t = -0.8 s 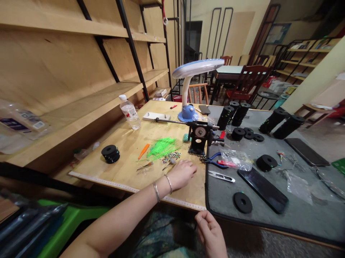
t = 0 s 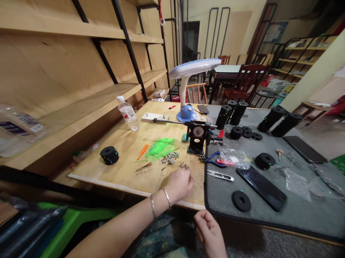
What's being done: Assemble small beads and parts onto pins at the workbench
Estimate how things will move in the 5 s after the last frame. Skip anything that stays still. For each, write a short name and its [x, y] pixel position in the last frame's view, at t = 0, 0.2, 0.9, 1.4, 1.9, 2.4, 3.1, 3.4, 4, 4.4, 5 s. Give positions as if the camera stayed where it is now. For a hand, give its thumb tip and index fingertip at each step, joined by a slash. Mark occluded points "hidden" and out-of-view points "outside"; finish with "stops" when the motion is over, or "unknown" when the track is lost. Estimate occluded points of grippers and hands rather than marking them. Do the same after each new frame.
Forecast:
left hand: [158, 176]/[156, 178] [159, 175]/[157, 176] [159, 186]/[159, 188] [152, 205]/[146, 205] [148, 205]/[143, 207] [147, 205]/[144, 207] [143, 210]/[146, 211] [144, 214]/[150, 213] [145, 199]/[144, 206] [140, 199]/[138, 209] [122, 187]/[120, 195]
right hand: [164, 212]/[163, 220] [165, 213]/[164, 221] [167, 212]/[167, 221] [152, 210]/[153, 223] [147, 211]/[150, 222] [147, 210]/[149, 221] [148, 208]/[149, 218] [149, 210]/[152, 221] [150, 213]/[148, 223] [165, 205]/[166, 214] [184, 194]/[186, 201]

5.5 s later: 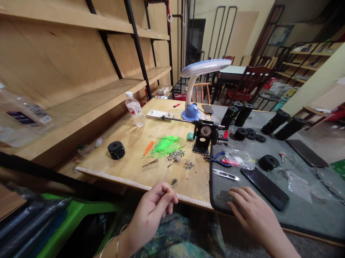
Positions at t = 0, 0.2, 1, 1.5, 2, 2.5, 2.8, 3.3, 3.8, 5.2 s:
white pin with gray bead cluster: [174, 182] [174, 182] [172, 181] [180, 211] [182, 213] [182, 213] [180, 212] [178, 210] [179, 211] [181, 217]
left hand: [139, 191]/[139, 201] [146, 211]/[148, 218] [138, 185]/[139, 179] [153, 212]/[148, 210] [155, 217]/[151, 220] [157, 215]/[151, 219] [155, 214]/[150, 218] [152, 213]/[148, 216] [150, 214]/[149, 217] [150, 222]/[150, 224]
right hand: [195, 200]/[193, 197] [179, 217]/[176, 200] [157, 202]/[157, 211] [159, 205]/[159, 213] [154, 211]/[154, 218] [153, 211]/[154, 219] [154, 212]/[155, 221] [150, 216]/[152, 229] [150, 216]/[152, 228] [157, 211]/[158, 218]

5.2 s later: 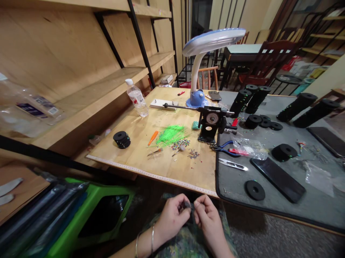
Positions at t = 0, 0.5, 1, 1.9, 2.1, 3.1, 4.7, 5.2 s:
white pin with gray bead cluster: [187, 205] [182, 199] [176, 187] [180, 200] [176, 196] [179, 194] [178, 168] [178, 168]
pin with orange bead cluster: [157, 150] [157, 150] [157, 150] [157, 150] [157, 150] [157, 150] [159, 146] [165, 155]
left hand: [156, 208]/[155, 210] [155, 203]/[156, 199] [150, 189]/[149, 191] [162, 203]/[159, 207] [157, 200]/[154, 206] [151, 195]/[152, 200] [120, 153]/[125, 150] [131, 164]/[129, 164]
right hand: [162, 199]/[163, 205] [158, 203]/[161, 209] [162, 207]/[166, 213] [167, 201]/[169, 210] [167, 199]/[164, 197] [159, 202]/[157, 208] [162, 199]/[163, 206] [163, 196]/[163, 201]

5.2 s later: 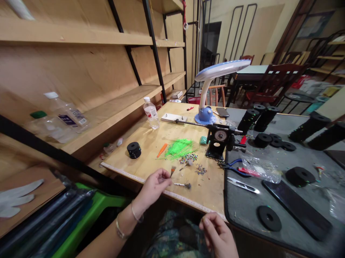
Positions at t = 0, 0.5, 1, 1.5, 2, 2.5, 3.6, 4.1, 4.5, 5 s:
pin with orange bead cluster: [172, 171] [201, 208] [198, 218] [194, 218] [193, 222] [195, 226] [196, 227] [198, 228] [195, 223] [195, 225]
left hand: [138, 178]/[136, 178] [167, 215]/[159, 218] [171, 220]/[167, 217] [166, 216]/[161, 218] [161, 218]/[160, 223] [159, 220]/[161, 225] [163, 224]/[162, 229] [163, 227]/[163, 227] [165, 228]/[165, 217] [160, 229]/[162, 228]
right hand: [170, 217]/[169, 224] [167, 210]/[167, 214] [169, 217]/[168, 223] [175, 218]/[174, 227] [166, 220]/[166, 233] [168, 218]/[167, 231] [169, 214]/[169, 222] [173, 212]/[173, 219] [174, 213]/[173, 221] [172, 215]/[171, 222]

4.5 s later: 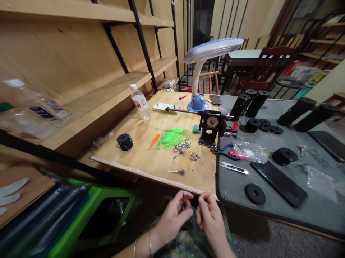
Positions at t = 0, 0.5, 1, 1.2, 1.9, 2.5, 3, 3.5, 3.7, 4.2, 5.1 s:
white pin with gray bead cluster: [178, 171] [178, 171] [178, 171] [178, 171] [178, 171] [178, 171] [178, 171] [178, 171] [178, 171] [179, 175] [186, 198]
pin with orange bead cluster: [186, 201] [186, 203] [182, 204] [182, 198] [173, 187] [178, 193] [173, 185] [163, 163] [160, 157] stops
left hand: [159, 208]/[159, 199] [155, 209]/[156, 209] [159, 205]/[159, 209] [153, 197]/[156, 199] [147, 188]/[149, 187] [156, 193]/[155, 199] [145, 185]/[146, 187] [129, 161]/[131, 153] [142, 172]/[149, 164] [149, 180]/[149, 176] [161, 201]/[156, 205]
right hand: [167, 195]/[166, 202] [165, 197]/[165, 202] [162, 198]/[162, 205] [156, 205]/[157, 210] [162, 201]/[164, 209] [160, 201]/[159, 186] [154, 197]/[155, 204] [160, 193]/[162, 201] [161, 192]/[162, 200] [164, 193]/[164, 200] [161, 198]/[160, 204]

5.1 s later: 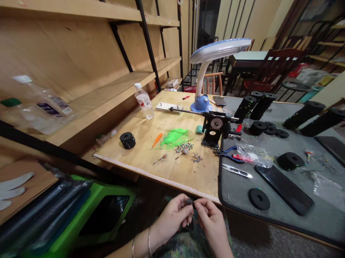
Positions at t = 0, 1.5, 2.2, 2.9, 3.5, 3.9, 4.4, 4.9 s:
right hand: [163, 200]/[161, 206] [161, 201]/[162, 208] [164, 203]/[163, 209] [158, 203]/[161, 216] [157, 206]/[159, 217] [159, 204]/[160, 215] [160, 200]/[161, 207] [165, 197]/[167, 207]

